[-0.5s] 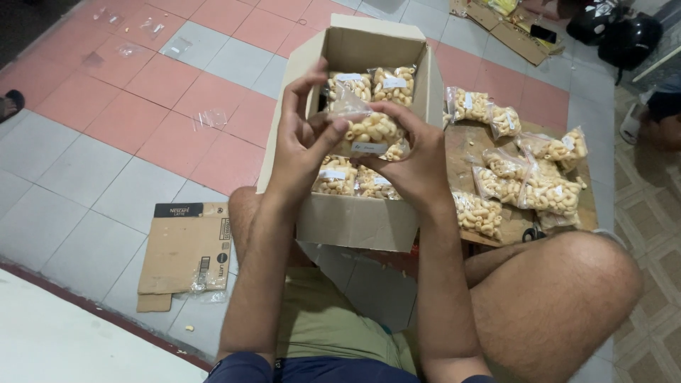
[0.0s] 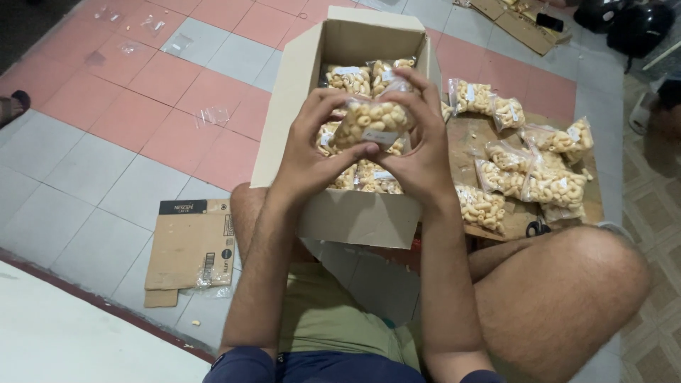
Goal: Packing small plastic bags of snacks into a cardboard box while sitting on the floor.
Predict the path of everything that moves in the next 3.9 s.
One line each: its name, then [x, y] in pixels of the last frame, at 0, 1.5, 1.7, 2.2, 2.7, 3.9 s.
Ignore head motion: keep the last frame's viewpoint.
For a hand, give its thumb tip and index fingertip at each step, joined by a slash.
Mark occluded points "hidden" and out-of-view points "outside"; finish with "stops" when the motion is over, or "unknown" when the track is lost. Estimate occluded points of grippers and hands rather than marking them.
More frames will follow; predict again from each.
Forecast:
clear plastic bag of snacks: [372, 123] [383, 75] [380, 93] [374, 99] [376, 105] [368, 112]
left hand: [381, 151]/[364, 99] [357, 86]/[343, 67] [359, 101]/[348, 54] [328, 103]/[343, 73] [354, 133]/[376, 74] [355, 136]/[361, 96]
right hand: [353, 149]/[377, 103] [420, 97]/[427, 81] stops

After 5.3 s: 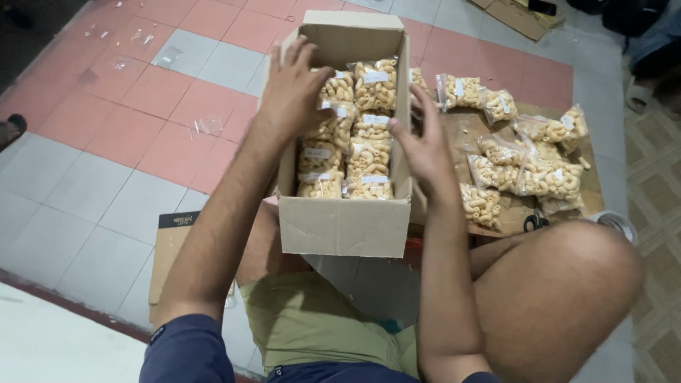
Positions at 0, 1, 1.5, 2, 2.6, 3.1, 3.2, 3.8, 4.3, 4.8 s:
clear plastic bag of snacks: [417, 82] [417, 82] [409, 81] [441, 122] [447, 119] [428, 81] [411, 100] [392, 95] [386, 106] [380, 99]
open cardboard box: [345, 134] [321, 129] [313, 131] [336, 132] [363, 138] [357, 145] stops
left hand: [335, 118]/[334, 76] [328, 122]/[367, 104] [329, 124]/[364, 104] [353, 141]/[396, 114] [378, 143]/[426, 121] [407, 109]/[408, 66] [404, 110]/[403, 72] [383, 80]/[378, 76] [385, 94]/[379, 82] [377, 79]/[372, 68]
right hand: [394, 120]/[414, 80] [406, 105]/[402, 80] [400, 116]/[403, 93] [428, 144]/[436, 142] [442, 133]/[446, 114] [445, 60]/[440, 75] [416, 85]/[413, 94] [402, 78]/[394, 77] [401, 90]/[394, 80] [404, 86]/[390, 80]

